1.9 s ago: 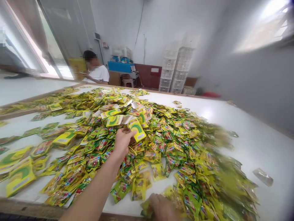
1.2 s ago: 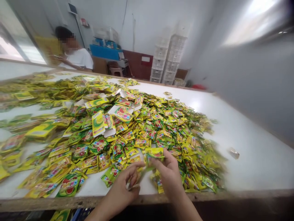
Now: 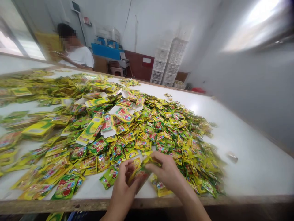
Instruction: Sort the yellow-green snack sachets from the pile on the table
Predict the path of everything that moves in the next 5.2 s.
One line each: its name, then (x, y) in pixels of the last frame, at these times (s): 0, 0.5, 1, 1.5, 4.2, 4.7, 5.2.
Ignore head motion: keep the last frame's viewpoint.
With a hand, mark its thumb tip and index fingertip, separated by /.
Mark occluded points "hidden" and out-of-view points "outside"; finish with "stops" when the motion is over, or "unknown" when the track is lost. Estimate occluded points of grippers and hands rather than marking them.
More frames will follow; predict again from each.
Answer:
yellow-green snack carton: (137, 174) (138, 180) (137, 183) (134, 189) hidden hidden hidden
yellow-green snack carton: (90, 131) (90, 131) (90, 131) (90, 131) (80, 145) (66, 201) (127, 175)
bunch of yellow-green sachets: (148, 162) (142, 165) hidden hidden hidden hidden hidden
bunch of yellow-green sachets: hidden hidden hidden hidden (130, 184) (137, 179) (145, 174)
left hand: (143, 173)/(137, 164) (143, 176)/(144, 169) (135, 172)/(140, 168) (134, 183)/(136, 179) (78, 144)/(76, 139) (71, 203)/(79, 194) (145, 165)/(145, 153)
right hand: (147, 165)/(148, 165) (144, 165)/(142, 161) (147, 168)/(144, 166) (139, 189)/(138, 183) (133, 184)/(128, 185) unknown

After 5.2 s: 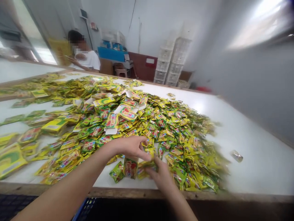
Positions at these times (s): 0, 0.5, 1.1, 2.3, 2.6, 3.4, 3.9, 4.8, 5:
yellow-green snack carton: (131, 166) (143, 161) (139, 168) (134, 173) (135, 174) (134, 170) hidden hidden hidden
bunch of yellow-green sachets: (148, 167) (155, 163) (146, 163) hidden hidden hidden hidden hidden hidden
left hand: (147, 157)/(147, 147) (145, 160)/(141, 156) (142, 168)/(141, 166) (133, 167)/(138, 161) (134, 168)/(137, 162) (134, 177)/(138, 170) unknown
right hand: (147, 167)/(149, 163) (153, 166)/(153, 163) (149, 164)/(145, 165) (139, 169)/(136, 166) (138, 169)/(135, 167) (140, 173)/(136, 168) (148, 165)/(145, 166) (153, 182)/(145, 180) (152, 176)/(147, 170)

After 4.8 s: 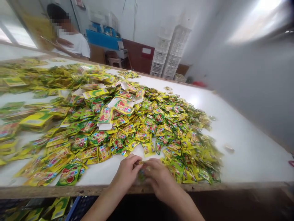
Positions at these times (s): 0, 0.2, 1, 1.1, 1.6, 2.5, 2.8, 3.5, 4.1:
yellow-green snack carton: (106, 117) (106, 117) (111, 124) (113, 123) (116, 144) (128, 170) (125, 170) (121, 172) (120, 174)
bunch of yellow-green sachets: (142, 173) (146, 173) (145, 173) (148, 167) (152, 153) (136, 156) (129, 160) hidden hidden
left hand: (141, 165)/(145, 162) (140, 173)/(145, 170) (104, 125)/(117, 120) (113, 129)/(120, 127) (109, 154)/(117, 142) (132, 171)/(134, 165) (129, 170)/(131, 162) (117, 165)/(118, 158) (115, 177)/(121, 168)
right hand: (150, 178)/(143, 177) (150, 172)/(144, 166) (145, 168)/(145, 166) (149, 165)/(148, 163) (151, 153)/(152, 148) (139, 157)/(134, 154) (128, 164)/(127, 161) (124, 163)/(122, 159) (125, 175)/(120, 170)

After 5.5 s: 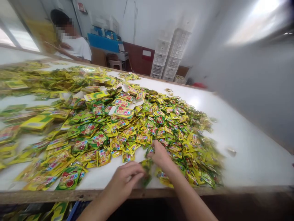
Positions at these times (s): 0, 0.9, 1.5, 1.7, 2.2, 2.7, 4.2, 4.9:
yellow-green snack carton: (123, 112) (123, 116) (139, 176) (141, 182) (144, 176) (145, 176) hidden hidden
bunch of yellow-green sachets: (146, 171) (141, 178) (142, 160) (144, 170) hidden hidden hidden hidden
left hand: (140, 176)/(142, 180) (123, 118)/(120, 120) (137, 176)/(144, 169) (140, 178)/(139, 163) (146, 176)/(147, 166) (140, 169)/(142, 162) unknown
right hand: (149, 155)/(151, 148) (147, 183)/(145, 179) (147, 163)/(143, 164) (149, 172)/(145, 171) (149, 169)/(144, 171) (148, 166)/(144, 165) (150, 170)/(155, 166) (152, 170)/(151, 170)

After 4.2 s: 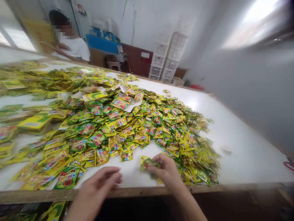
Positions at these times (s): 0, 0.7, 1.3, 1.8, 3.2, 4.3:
yellow-green snack carton: (119, 104) (119, 104) (119, 104) (122, 97) (134, 149) (132, 165)
bunch of yellow-green sachets: (151, 166) (152, 169) (141, 162) hidden (145, 141) hidden
right hand: (148, 167)/(153, 164) (150, 168)/(150, 167) (143, 166)/(140, 160) (126, 153)/(122, 152) (143, 142)/(140, 140) (138, 162)/(134, 166)

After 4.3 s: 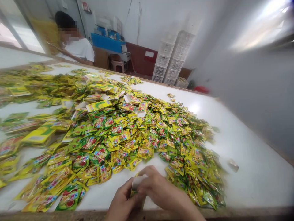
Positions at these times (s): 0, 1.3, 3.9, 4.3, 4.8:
yellow-green snack carton: (39, 134) (39, 134) (87, 145) (133, 170) (136, 188)
left hand: (145, 190)/(145, 185) (140, 191)/(143, 186) (87, 148)/(85, 146) (138, 176)/(135, 178) (144, 190)/(144, 175)
right hand: (143, 189)/(139, 194) (143, 189)/(141, 187) unknown

